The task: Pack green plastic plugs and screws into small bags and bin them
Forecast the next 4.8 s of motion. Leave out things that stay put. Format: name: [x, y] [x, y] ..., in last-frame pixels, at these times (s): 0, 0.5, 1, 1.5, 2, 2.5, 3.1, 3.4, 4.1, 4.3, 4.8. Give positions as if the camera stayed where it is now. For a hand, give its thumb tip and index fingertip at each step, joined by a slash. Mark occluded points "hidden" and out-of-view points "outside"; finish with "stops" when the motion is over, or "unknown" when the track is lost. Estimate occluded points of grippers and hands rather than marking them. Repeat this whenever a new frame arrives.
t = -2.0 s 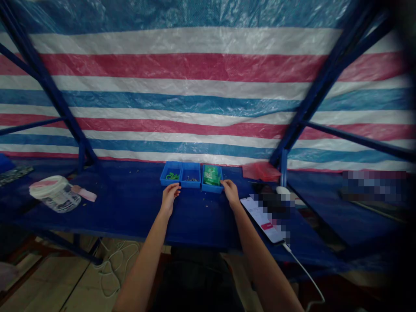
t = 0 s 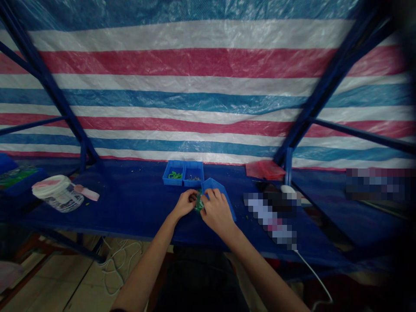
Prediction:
blue plastic bin: [218, 195] [224, 198] [224, 184] [219, 172] [214, 175] stops
blue plastic bin: [194, 174] [194, 174] [194, 174] [194, 174] [194, 174] [194, 174] [193, 175] [194, 179] [186, 195] stops
pile of small green bags: [200, 203] [203, 205] [211, 209] [216, 210] [222, 210] stops
pile of silver screws: [194, 178] [194, 178] [194, 178] [194, 178] [194, 178] [194, 178] [194, 182] [194, 187] [188, 211] [191, 211] [197, 210]
left hand: [194, 203]/[200, 196] [204, 209]/[207, 191] [213, 222]/[211, 192] unknown
right hand: [205, 206]/[202, 200] [208, 207]/[203, 201] [218, 201]/[211, 195] [227, 171]/[230, 164] [222, 172]/[224, 168] [225, 173]/[225, 169] [225, 173]/[224, 173] stops

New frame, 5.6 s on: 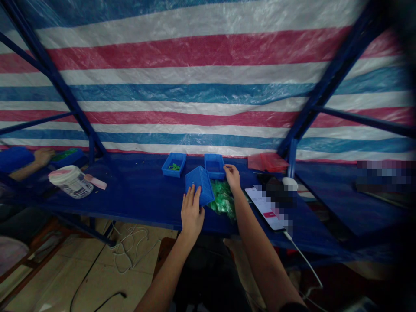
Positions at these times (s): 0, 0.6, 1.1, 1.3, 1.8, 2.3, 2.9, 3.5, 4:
blue plastic bin: [200, 185] [198, 187] [196, 183] [190, 173] [195, 164] [198, 167] stops
left hand: [198, 206]/[201, 186] [194, 205]/[200, 189] [191, 203]/[197, 189] [194, 190]/[182, 174] [202, 170]/[182, 161] [197, 172]/[188, 167] [196, 173]/[188, 165] [168, 171]/[163, 171] unknown

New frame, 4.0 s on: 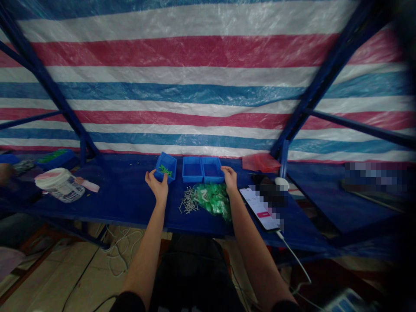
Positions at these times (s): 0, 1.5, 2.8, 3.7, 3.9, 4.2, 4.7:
blue plastic bin: hidden [167, 187] [172, 188] [167, 166] [170, 166] stops
pile of green plastic plugs: hidden [176, 199] [168, 204] stops

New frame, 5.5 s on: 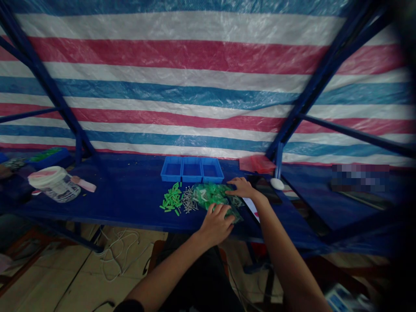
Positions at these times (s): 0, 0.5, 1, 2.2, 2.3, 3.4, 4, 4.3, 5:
small green plastic bag: [230, 188] [230, 182] [218, 162] [201, 170] [201, 170] [208, 165] stops
left hand: [235, 225]/[236, 218] [231, 216]/[232, 211] [209, 183]/[208, 179] [196, 171]/[195, 169] [195, 171]/[195, 169] [197, 180]/[197, 176] [193, 178]/[192, 176] stops
right hand: [226, 192]/[226, 183] [230, 183]/[232, 180] [223, 162]/[225, 163] [207, 171]/[206, 170] [207, 172]/[206, 170] [212, 164]/[209, 162] [210, 166]/[208, 161] [221, 177]/[219, 173] [221, 186]/[221, 187]

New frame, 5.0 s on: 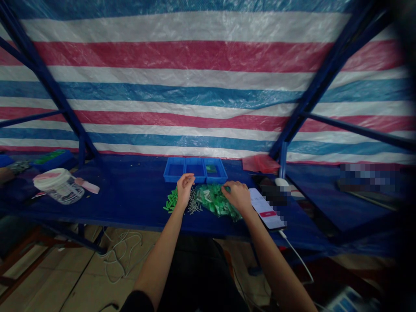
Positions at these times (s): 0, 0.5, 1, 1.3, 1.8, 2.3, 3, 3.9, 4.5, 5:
small green plastic bag: [225, 190] [221, 176] [200, 172] [202, 174] [201, 178] [201, 175] [212, 164] [212, 167] stops
right hand: [224, 187]/[224, 187] [227, 171]/[226, 173] [207, 167]/[206, 170] [208, 172]/[207, 172] [207, 178]/[208, 178] [205, 176]/[206, 175] [215, 165]/[216, 160] [219, 162]/[218, 160] [213, 168]/[212, 169] [225, 179]/[224, 175]

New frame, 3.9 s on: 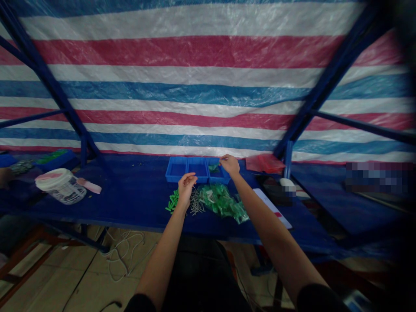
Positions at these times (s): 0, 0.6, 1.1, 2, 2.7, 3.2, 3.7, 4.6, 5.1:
small green plastic bag: hidden hidden [244, 208] [248, 209] [209, 169] [211, 166] [209, 170] [214, 166] [216, 165]
left hand: [197, 177]/[195, 174] [196, 177]/[195, 174] [196, 177]/[194, 174] [196, 178]/[195, 174] [199, 176]/[200, 175] [205, 168]/[205, 167] [202, 169]/[201, 166] unknown
right hand: [222, 162]/[220, 159] [216, 168]/[215, 169] [229, 179]/[228, 175] [244, 217]/[243, 206] [212, 165]/[216, 166] [214, 169]/[215, 169] [215, 173]/[213, 170] [217, 164]/[216, 165] [232, 183]/[229, 179]

